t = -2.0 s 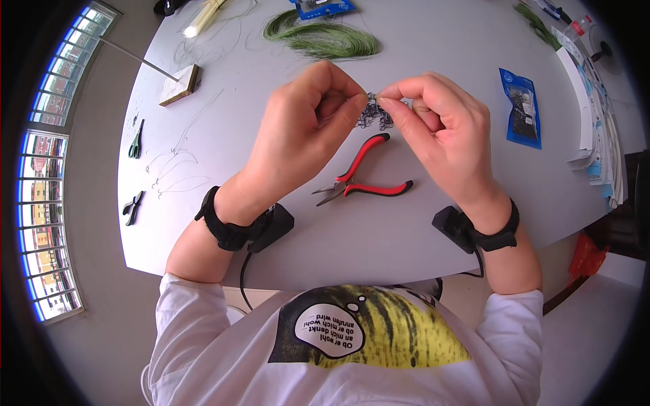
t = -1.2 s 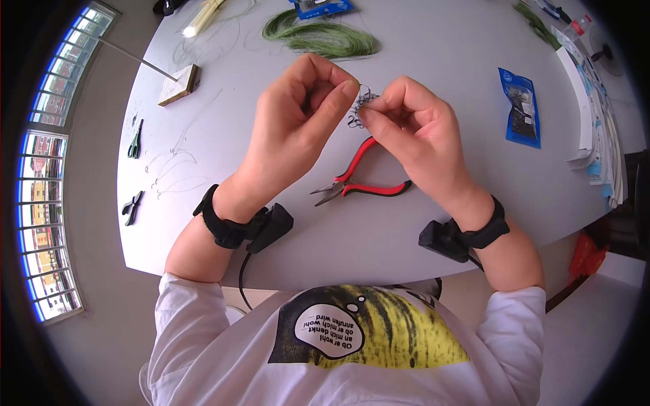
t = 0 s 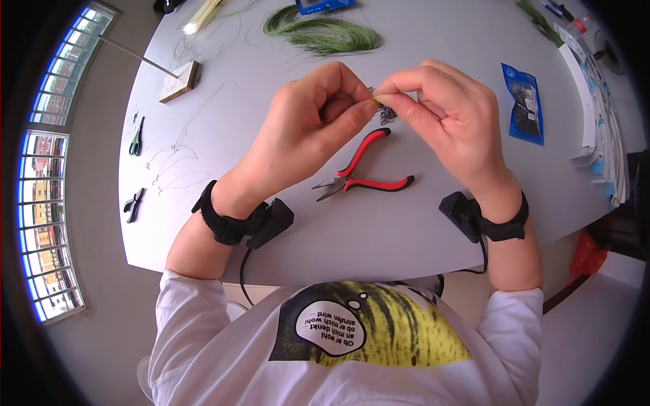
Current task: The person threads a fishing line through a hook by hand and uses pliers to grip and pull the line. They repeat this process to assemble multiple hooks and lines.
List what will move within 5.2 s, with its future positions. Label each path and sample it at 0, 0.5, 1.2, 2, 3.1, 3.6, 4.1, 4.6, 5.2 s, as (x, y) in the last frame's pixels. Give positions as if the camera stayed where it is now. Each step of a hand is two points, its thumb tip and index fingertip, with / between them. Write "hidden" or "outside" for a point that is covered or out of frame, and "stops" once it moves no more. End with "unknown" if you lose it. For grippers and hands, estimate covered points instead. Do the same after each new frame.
left hand: (368, 108)/(359, 107) (374, 108)/(363, 108) (358, 93)/(350, 93) (360, 99)/(351, 97) (353, 93)/(345, 91) (366, 109)/(355, 104) (356, 94)/(353, 93) (359, 106)/(357, 100) (361, 104)/(360, 103)
right hand: (388, 99)/(396, 93) (394, 96)/(392, 90) (376, 99)/(374, 101) (392, 96)/(400, 94) (375, 119)/(386, 122) (392, 89)/(395, 87) (371, 111)/(379, 118) (397, 98)/(403, 94) (377, 101)/(369, 102)

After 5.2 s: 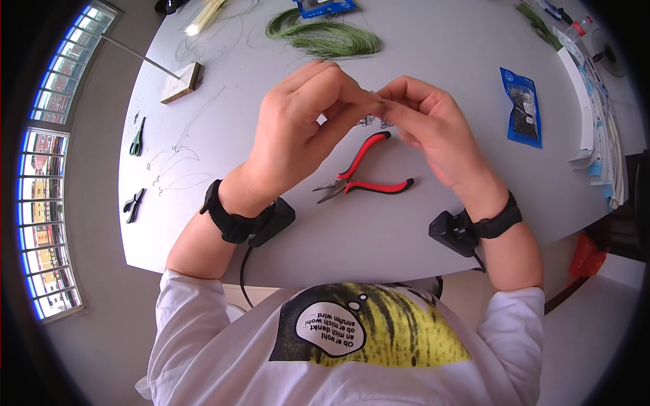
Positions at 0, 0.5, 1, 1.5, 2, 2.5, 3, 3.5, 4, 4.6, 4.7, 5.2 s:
thin green fishing line: (380, 99) (376, 104) (378, 102) (370, 106) (385, 98) (377, 101) (368, 106) (382, 96) (377, 104) (328, 125) (326, 126) (302, 131)
left hand: (363, 108)/(362, 106) (360, 107)/(356, 101) (368, 114)/(364, 111) (359, 100)/(358, 100) (370, 118)/(358, 112) (360, 106)/(357, 103) (357, 100)/(350, 97) (370, 119)/(356, 115) (370, 113)/(357, 109) (299, 46)/(310, 50) (298, 49)/(310, 53) (311, 48)/(319, 58)
right hand: (378, 105)/(370, 106) (385, 115)/(394, 114) (384, 97)/(377, 98) (375, 121)/(381, 123) (393, 98)/(398, 97) (374, 108)/(371, 112) (378, 126)/(389, 128) (388, 93)/(388, 93) (372, 116)/(368, 123) (353, 178)/(357, 178) (355, 184)/(354, 179) (393, 192)/(372, 148)

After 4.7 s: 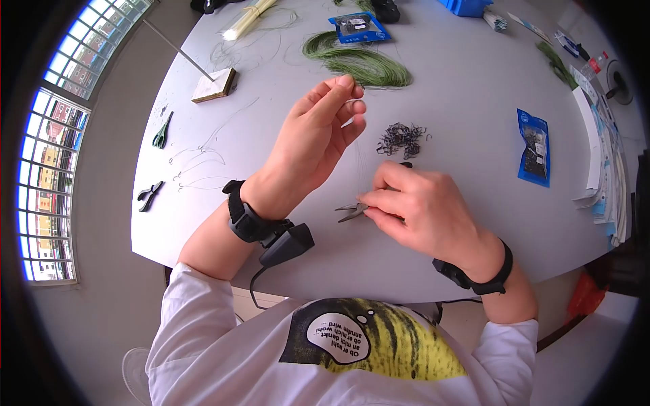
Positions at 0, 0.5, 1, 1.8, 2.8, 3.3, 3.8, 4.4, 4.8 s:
red-handled pliers: (361, 208) (369, 205) (403, 168) (430, 123) (538, 102) (560, 113) (425, 162) (379, 205) (380, 206)
thin green fishing line: (360, 152) (338, 154) (368, 88) (380, 98) (430, 65) (449, 68) (432, 107) (432, 120) (418, 135)
small metal fishing hook: hidden (369, 91) (373, 94) (385, 104) (513, 75) (544, 87) (497, 118) stops
left hand: (343, 78)/(353, 83) (356, 80)/(360, 89) (362, 85)/(362, 92) (373, 98)/(371, 102) (344, 75)/(345, 80) (342, 73)/(343, 79) (359, 83)/(359, 86) (385, 114)/(387, 106) (397, 141)/(399, 133)
right hand: (378, 209)/(378, 204) (410, 219)/(396, 177) (431, 190)/(436, 157) (447, 152)/(463, 125) (539, 118)/(551, 122) (560, 123)/(570, 132) (450, 185)/(449, 148) (400, 195)/(408, 177) (425, 145)/(421, 140)

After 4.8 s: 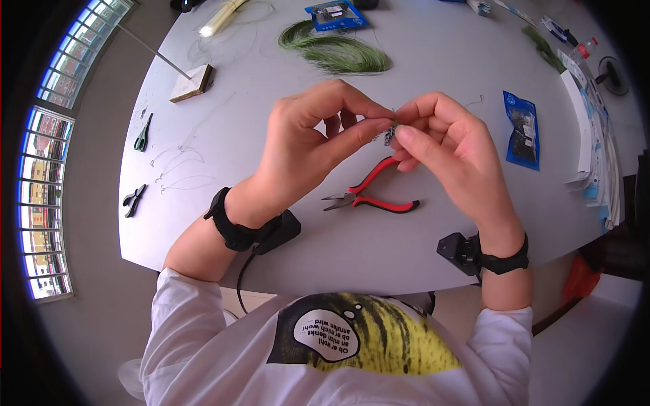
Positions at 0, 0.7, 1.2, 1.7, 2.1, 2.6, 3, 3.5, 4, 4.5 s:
thin green fishing line: (395, 119) (396, 124) (397, 126) (397, 125) (398, 125) (397, 126) (397, 126) (398, 126) (413, 99) (416, 81)
small metal fishing hook: (481, 97) (481, 97) (481, 97) (481, 97) (481, 97) (481, 97) (481, 97) (481, 97) (440, 128) (367, 180)
left hand: (373, 126)/(374, 118) (375, 130)/(374, 125) (375, 134)/(373, 127) (376, 134)/(373, 127) (382, 131)/(375, 129) (378, 136)/(374, 129) (378, 134)/(373, 129) (377, 134)/(372, 131) (367, 111)/(367, 110) (358, 104)/(362, 112)
right hand: (401, 128)/(398, 123) (405, 130)/(404, 133) (405, 133)/(408, 133) (405, 133)/(409, 132) (408, 130)/(411, 132) (408, 131)/(410, 132) (408, 128)/(411, 134) (407, 130)/(411, 133) (458, 104)/(464, 101) (460, 40)/(466, 26)

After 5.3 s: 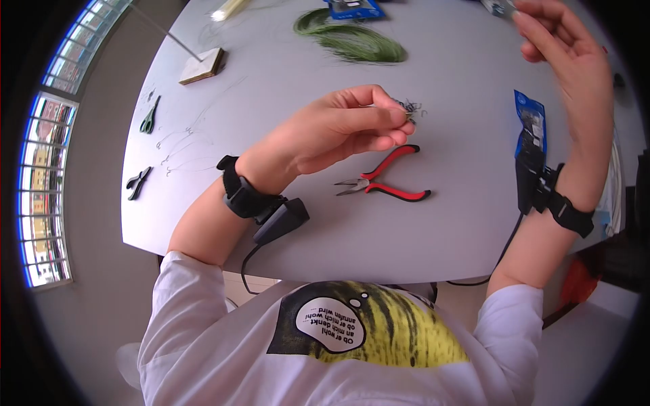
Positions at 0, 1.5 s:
left hand: (394, 109)/(395, 115) (149, 165)/(148, 164)
right hand: (531, 24)/(529, 18) (451, 91)/(456, 84)

